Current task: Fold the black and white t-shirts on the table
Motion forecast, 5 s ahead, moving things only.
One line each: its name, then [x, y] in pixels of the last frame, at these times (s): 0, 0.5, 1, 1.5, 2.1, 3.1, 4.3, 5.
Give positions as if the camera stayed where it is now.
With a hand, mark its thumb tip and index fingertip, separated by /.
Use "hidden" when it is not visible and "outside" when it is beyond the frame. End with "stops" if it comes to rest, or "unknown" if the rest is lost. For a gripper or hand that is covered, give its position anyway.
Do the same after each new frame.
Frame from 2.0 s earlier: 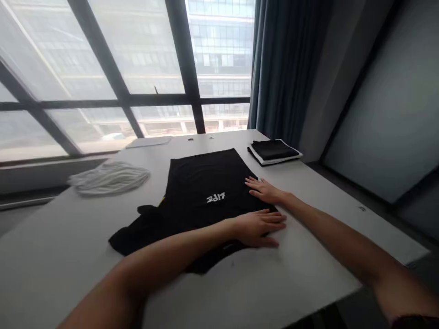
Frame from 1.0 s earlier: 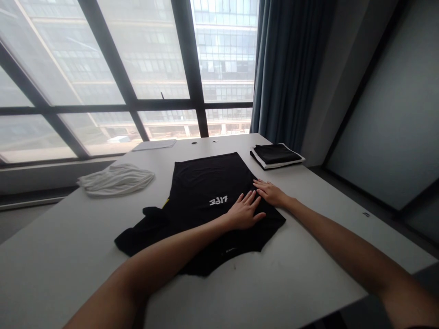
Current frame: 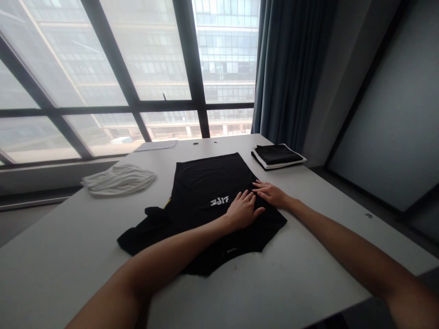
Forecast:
left hand: [265, 209]/[258, 195] [263, 207]/[259, 197] [261, 204]/[252, 193] [259, 203]/[249, 192] [259, 201]/[256, 193] [263, 207]/[258, 195] [264, 206]/[259, 192] [238, 216]/[245, 200]

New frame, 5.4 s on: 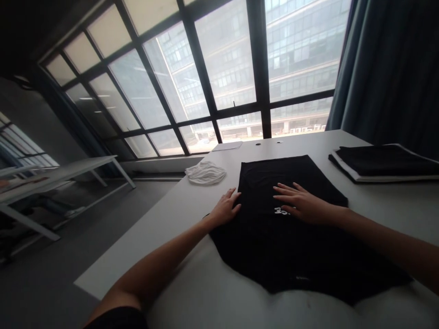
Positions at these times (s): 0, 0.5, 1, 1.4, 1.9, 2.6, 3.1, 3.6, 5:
left hand: [239, 204]/[241, 193] [218, 209]/[213, 202] [213, 223]/[207, 222] [208, 223]/[201, 225] [247, 217]/[245, 209] [232, 209]/[238, 206] [237, 203]/[235, 203] [239, 208]/[245, 205] [249, 217]/[255, 204]
right hand: [282, 208]/[271, 198] [241, 222]/[230, 217] [239, 215]/[231, 212] [238, 216]/[232, 206] [240, 189]/[240, 198] [252, 199]/[248, 191] [251, 219]/[249, 198] [259, 218]/[252, 204] [258, 198]/[249, 190]

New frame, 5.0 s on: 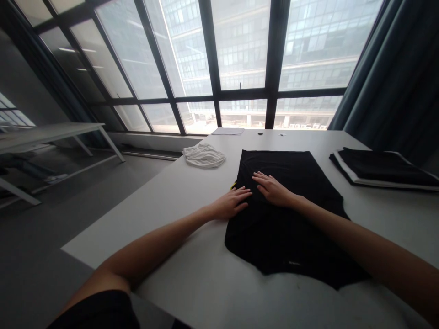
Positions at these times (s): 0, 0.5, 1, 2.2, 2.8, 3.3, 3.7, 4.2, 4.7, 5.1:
left hand: [247, 204]/[254, 193] [251, 218]/[263, 203] [253, 209]/[262, 204] [253, 212]/[258, 196] [255, 211]/[261, 195] [258, 231]/[271, 213] [258, 242]/[275, 221] unknown
right hand: [258, 187]/[249, 178] [297, 190]/[287, 179] [337, 202]/[322, 194] [318, 209]/[311, 197] [318, 209]/[311, 197] [312, 219]/[301, 202] stops

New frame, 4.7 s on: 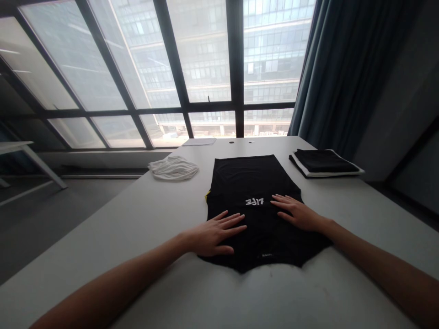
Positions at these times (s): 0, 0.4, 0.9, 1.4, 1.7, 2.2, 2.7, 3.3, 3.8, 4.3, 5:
right hand: [278, 214]/[270, 202] [278, 214]/[270, 202] [279, 214]/[270, 202] [279, 214]/[270, 202] [296, 188]/[287, 178] [285, 205]/[277, 196] [286, 205]/[278, 195] [285, 205]/[279, 195] [285, 205]/[278, 195] [286, 204]/[278, 193] [310, 262]/[289, 231]

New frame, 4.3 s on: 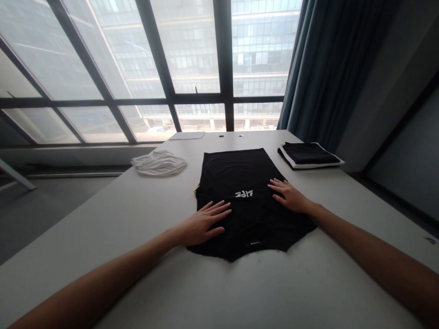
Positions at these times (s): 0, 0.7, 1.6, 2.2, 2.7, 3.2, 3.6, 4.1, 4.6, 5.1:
black t-shirt with white and yellow print: [244, 197] [245, 198] [243, 188] [244, 189] [246, 203] [241, 183] stops
left hand: [224, 232]/[234, 212] [214, 266]/[232, 238] [219, 195]/[213, 202] [204, 216]/[209, 205] [196, 233]/[207, 220] [202, 179]/[206, 172] [206, 182]/[207, 178] [207, 181]/[209, 178] [207, 181]/[207, 177] [205, 182]/[205, 173]
right hand: [274, 196]/[266, 186] [295, 248]/[275, 221] [273, 193]/[275, 198] [295, 208]/[288, 204] [309, 221]/[294, 214] [278, 172]/[273, 167] [271, 176]/[269, 173] [268, 175]/[268, 173] [269, 174]/[269, 170] [283, 179]/[284, 176]

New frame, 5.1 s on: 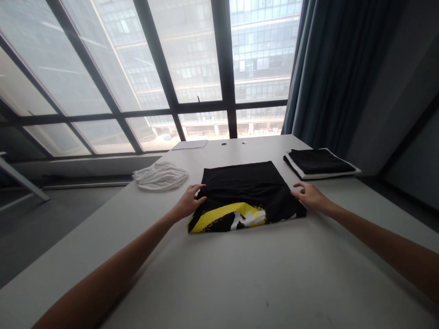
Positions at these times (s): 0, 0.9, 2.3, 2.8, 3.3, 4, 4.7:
left hand: [206, 197]/[206, 186] [214, 189]/[216, 187] [232, 201]/[228, 191] [213, 193]/[213, 187] [206, 188]/[204, 192] [211, 190]/[209, 188] [231, 203]/[231, 192]
right hand: [291, 192]/[292, 187] [275, 185]/[274, 183] [263, 191]/[262, 183] [276, 184]/[273, 181] [285, 180]/[285, 185] [285, 180]/[285, 181] [269, 189]/[268, 181]

